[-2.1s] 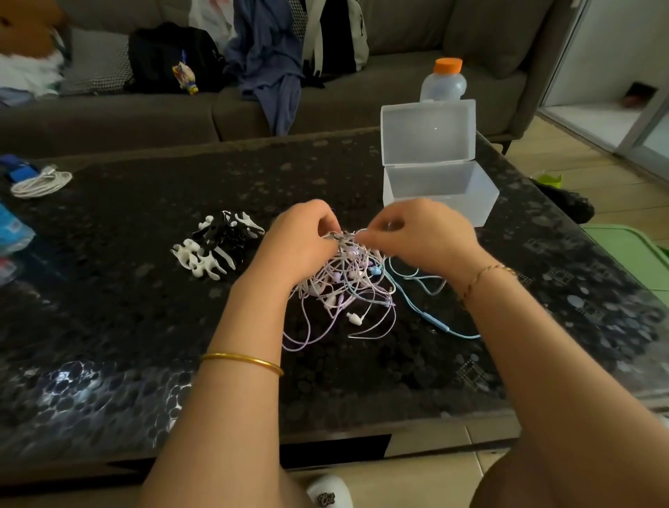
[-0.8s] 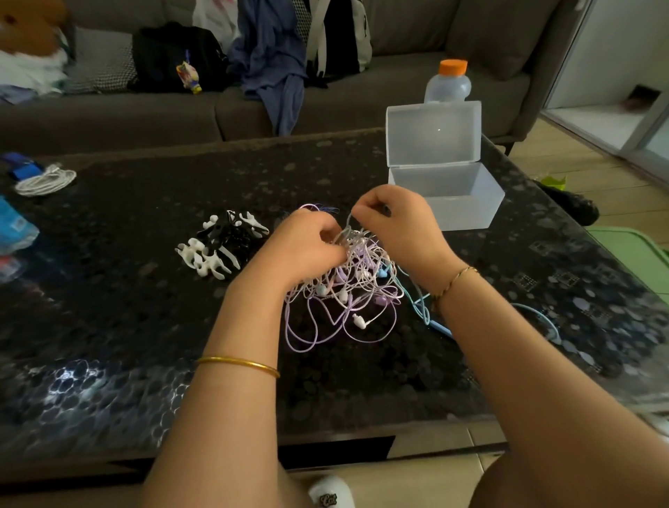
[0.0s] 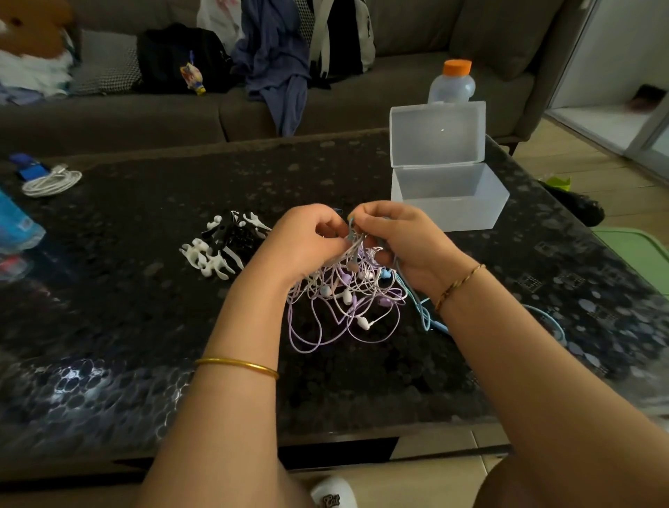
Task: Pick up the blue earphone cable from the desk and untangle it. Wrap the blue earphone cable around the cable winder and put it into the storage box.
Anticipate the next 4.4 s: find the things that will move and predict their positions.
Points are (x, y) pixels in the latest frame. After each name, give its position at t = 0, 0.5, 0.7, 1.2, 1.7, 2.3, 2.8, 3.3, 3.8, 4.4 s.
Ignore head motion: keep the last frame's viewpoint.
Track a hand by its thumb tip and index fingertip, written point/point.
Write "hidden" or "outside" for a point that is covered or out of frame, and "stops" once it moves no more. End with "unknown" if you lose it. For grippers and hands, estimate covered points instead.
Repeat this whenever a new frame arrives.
light blue earphone cable: (416, 300) (415, 298) (418, 298) (419, 274) (435, 303) (458, 260) (482, 224) (490, 274) (489, 266) (458, 262)
tangled purple and white earphones: (348, 288) (348, 286) (349, 286) (351, 282) (323, 274) (344, 284) (347, 284) (360, 287) stops
left hand: (355, 242)/(355, 233) (351, 234)/(345, 225) (335, 227)/(343, 218) (342, 255)/(346, 253) (406, 297)/(393, 277) (378, 293)/(374, 286) (386, 285)/(378, 279) (462, 240)/(468, 219) (456, 204)/(464, 211) (420, 209)/(436, 216)
right hand: (356, 216)/(348, 219) (355, 221)/(351, 223) (347, 231)/(345, 232) (392, 188)/(390, 192) (419, 258)/(418, 262) (451, 188)/(451, 192) (517, 133)/(515, 136) (512, 178)/(500, 164) (458, 191)/(463, 186) (424, 188)/(416, 189)

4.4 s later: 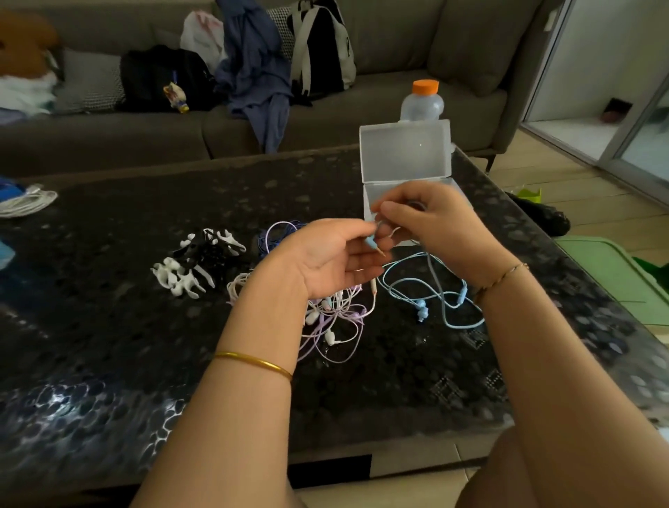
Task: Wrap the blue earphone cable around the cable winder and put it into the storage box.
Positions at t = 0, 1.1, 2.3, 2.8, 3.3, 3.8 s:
light blue earphone cable: (416, 278) (411, 290) (406, 283) (406, 285) (407, 277) (408, 291)
left hand: (378, 226)/(393, 233) (368, 199)/(381, 190) (334, 210)/(343, 200) (340, 207)/(356, 203) (369, 222)/(389, 232) (372, 209)/(385, 205)
right hand: (382, 205)/(373, 207) (370, 237)/(364, 235) (377, 212)/(370, 211) (356, 225)/(357, 227) (382, 203)/(377, 207) (378, 205)/(367, 208)

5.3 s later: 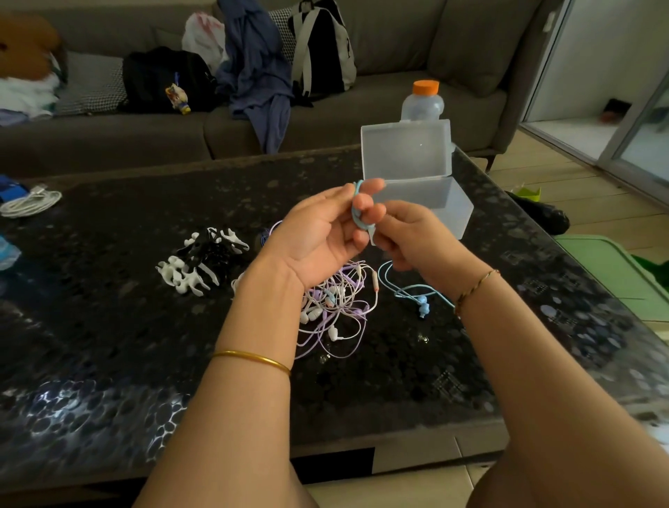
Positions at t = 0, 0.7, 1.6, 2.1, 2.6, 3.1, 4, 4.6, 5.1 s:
light blue earphone cable: (389, 267) (393, 265) (343, 208) (370, 222) (349, 208) (369, 225) (353, 201) (367, 200) (367, 179)
left hand: (357, 188)/(385, 184) (362, 213)/(378, 222) (337, 194)/(352, 183) (363, 212)/(382, 221) (342, 196)/(360, 189) (366, 216)/(382, 227) (343, 194)/(355, 194) (349, 185)/(346, 186) (355, 173)/(358, 184)
right hand: (367, 205)/(362, 230) (381, 208)/(375, 224) (349, 230)/(345, 248) (378, 201)/(380, 209) (353, 229)/(356, 249) (380, 208)/(376, 218) (370, 237)/(368, 250) (425, 230)/(413, 226) (449, 207)/(434, 204)

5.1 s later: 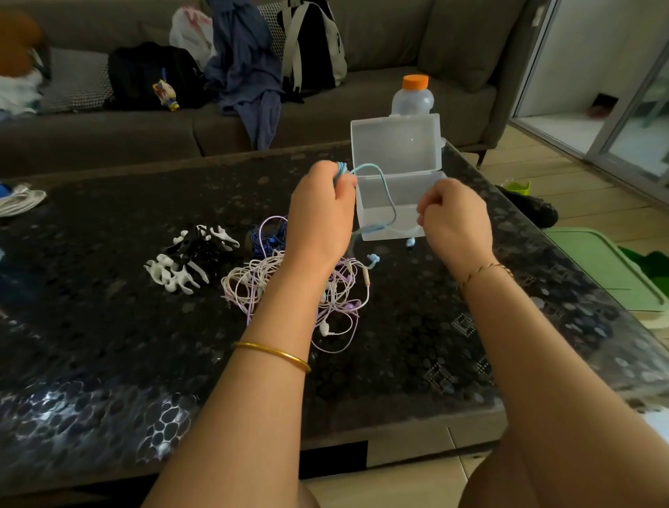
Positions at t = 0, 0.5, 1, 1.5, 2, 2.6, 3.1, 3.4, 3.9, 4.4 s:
light blue earphone cable: (355, 173) (375, 217) (332, 193) (362, 219) (339, 203) (348, 196) (360, 225) (312, 240) (254, 252) (245, 253)
left hand: (343, 167)/(347, 178) (373, 209)/(387, 224) (328, 180)/(338, 170) (359, 199)/(385, 214) (336, 190)/(355, 189) (338, 181)/(369, 176) (349, 214)/(369, 238) (311, 215)/(318, 227) (246, 233)/(256, 246) (240, 228)/(235, 234)
right hand: (438, 200)/(423, 197) (391, 176)/(384, 197) (357, 226)/(356, 252) (379, 195)/(373, 207) (354, 232)/(352, 251) (364, 223)/(359, 239) (367, 206)/(368, 205) (316, 203)/(320, 211) (252, 235)/(254, 231) (244, 244)/(234, 249)

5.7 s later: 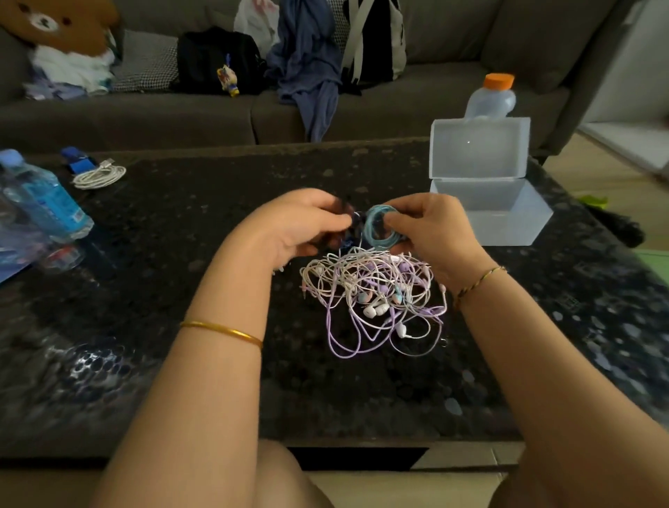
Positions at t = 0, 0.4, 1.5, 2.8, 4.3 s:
light blue earphone cable: (382, 226) (446, 227) (439, 230) (436, 227) (429, 221)
black cable winder: (345, 220) (421, 251) (416, 211) (414, 234) (405, 217)
left hand: (348, 220)/(354, 208) (422, 254)/(424, 240) (425, 228)/(417, 189) (409, 250)/(429, 210) (403, 218)/(411, 199)
right hand: (386, 213)/(377, 208) (459, 205)/(452, 200) (452, 211)/(446, 210) (444, 207)/(438, 202) (427, 206)/(415, 199)

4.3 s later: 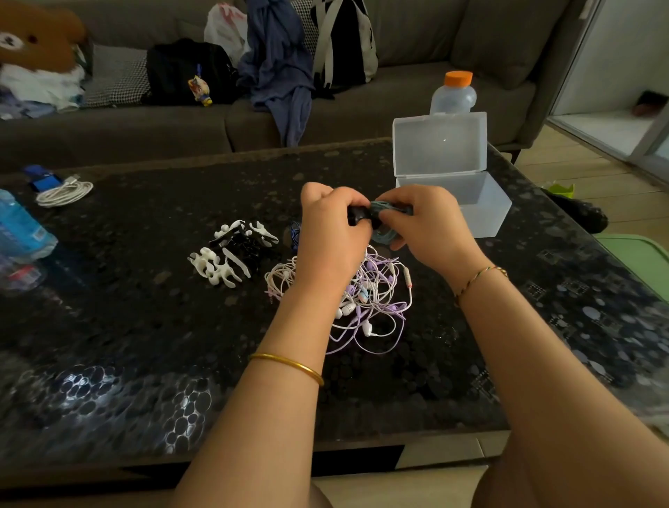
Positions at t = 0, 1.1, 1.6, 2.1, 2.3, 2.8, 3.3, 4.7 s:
light blue earphone cable: (387, 218) (365, 210) (364, 211) (358, 208) (353, 211) (355, 214) (349, 204) (356, 217)
black cable winder: (362, 215) (351, 213) (349, 204) (353, 207) (349, 209) (357, 211) (352, 196) (361, 213)
left hand: (359, 217)/(366, 196) (358, 231)/(349, 195) (355, 233)/(349, 196) (344, 207)/(350, 189) (340, 215)/(343, 187) (344, 220)/(353, 186) (340, 210)/(342, 176) (344, 226)/(355, 179)
right hand: (383, 203)/(372, 197) (369, 204)/(356, 186) (364, 216)/(367, 202) (357, 220)/(364, 205) (347, 224)/(362, 204) (372, 204)/(374, 199) (347, 227)/(336, 222) (379, 208)/(378, 207)

